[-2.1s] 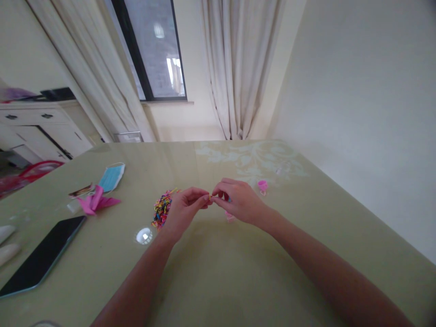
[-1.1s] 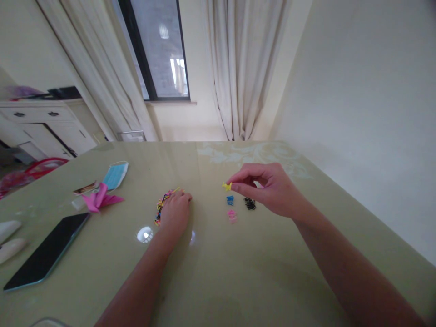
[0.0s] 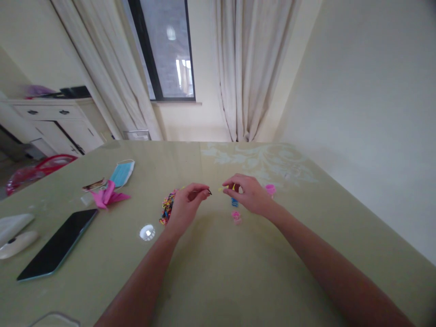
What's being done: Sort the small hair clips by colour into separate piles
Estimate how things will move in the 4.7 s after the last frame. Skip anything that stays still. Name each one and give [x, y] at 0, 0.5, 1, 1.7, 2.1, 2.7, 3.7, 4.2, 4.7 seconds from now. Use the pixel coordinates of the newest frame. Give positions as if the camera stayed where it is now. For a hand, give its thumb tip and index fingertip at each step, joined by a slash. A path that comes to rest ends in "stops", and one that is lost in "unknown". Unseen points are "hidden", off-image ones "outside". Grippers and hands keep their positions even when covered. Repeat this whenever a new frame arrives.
black hair band: [209, 193] [223, 191] [238, 187] [253, 200] hidden hidden hidden hidden hidden
blue hair band: hidden hidden hidden hidden [223, 199] [234, 190] [234, 199] hidden hidden
left hand: [209, 191]/[209, 189] [214, 195]/[214, 195] [194, 200]/[197, 203] [204, 191]/[207, 192] [219, 200]/[222, 201] [193, 199]/[190, 192] [189, 196]/[190, 196] [189, 191]/[191, 192] [215, 197]/[214, 193]
right hand: [224, 190]/[223, 188] [226, 190]/[226, 194] [242, 189]/[243, 192] [258, 199]/[258, 203] [230, 201]/[230, 197] [238, 189]/[238, 192] [237, 200]/[236, 204] [239, 200]/[241, 203] [226, 196]/[226, 192]

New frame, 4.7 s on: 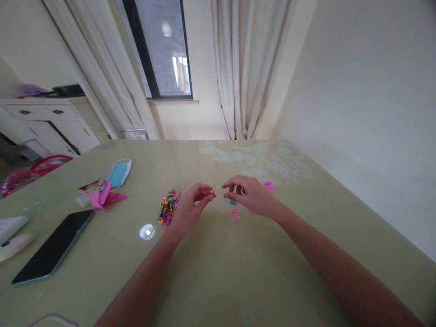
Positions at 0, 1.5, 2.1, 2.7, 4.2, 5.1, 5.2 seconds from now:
red hair band: [213, 193] [242, 178] [247, 181] hidden hidden hidden hidden
yellow hair band: hidden hidden hidden [219, 197] [233, 187] hidden hidden
left hand: [213, 195]/[212, 191] [190, 192]/[191, 194] [209, 193]/[208, 190] [219, 198]/[217, 192] [189, 191]/[192, 193] [211, 192]/[213, 191] [205, 190]/[208, 188]
right hand: [225, 194]/[224, 190] [247, 177]/[245, 180] [248, 179]/[246, 183] [223, 197]/[222, 199] [236, 187]/[236, 191] [218, 190]/[220, 193] [220, 187]/[222, 190]

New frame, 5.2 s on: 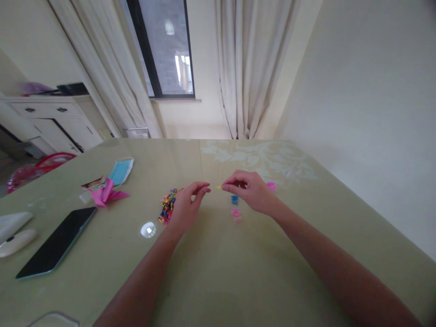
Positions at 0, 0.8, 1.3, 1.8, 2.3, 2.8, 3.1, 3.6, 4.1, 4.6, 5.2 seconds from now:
yellow hair band: [219, 187] [230, 176] [233, 180] hidden hidden hidden hidden hidden hidden hidden hidden
red hair band: hidden hidden hidden hidden hidden [220, 198] [232, 209] [234, 213] [239, 209] [243, 192] [250, 185]
left hand: [207, 189]/[210, 188] [190, 193]/[189, 192] [192, 192]/[196, 192] [192, 190]/[197, 188] [202, 190]/[200, 186] [219, 198]/[219, 199] [232, 211]/[232, 208] [238, 217]/[236, 212] [231, 211]/[229, 207] [213, 191]/[211, 188] [215, 195]/[214, 194]
right hand: [222, 186]/[223, 190] [234, 176]/[233, 177] [237, 178]/[233, 180] [252, 200]/[244, 198] [244, 206]/[237, 205] [239, 208]/[235, 205] [236, 212]/[233, 209] [237, 215]/[234, 214] [242, 211]/[242, 211] [249, 195]/[248, 194] [254, 184]/[252, 185]

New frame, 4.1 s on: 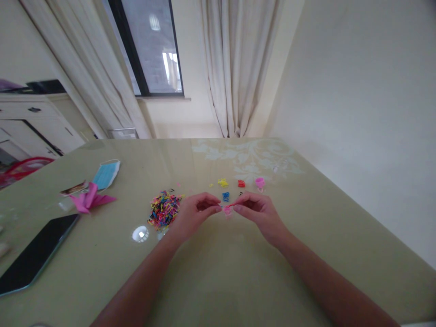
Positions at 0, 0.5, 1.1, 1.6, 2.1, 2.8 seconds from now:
red hair band: [230, 206] [232, 188] [241, 182] hidden hidden hidden
blue hair band: hidden hidden [206, 193] [213, 194] [214, 191] [224, 182]
left hand: [222, 208]/[220, 205] [204, 189]/[203, 187] [206, 193]/[206, 193] [211, 196]/[211, 194] [206, 192]/[208, 188] [190, 197]/[196, 199]
right hand: [233, 207]/[233, 207] [238, 192]/[238, 190] [245, 180]/[243, 182] [218, 197]/[216, 195] [217, 192]/[215, 194] [226, 185]/[227, 187]

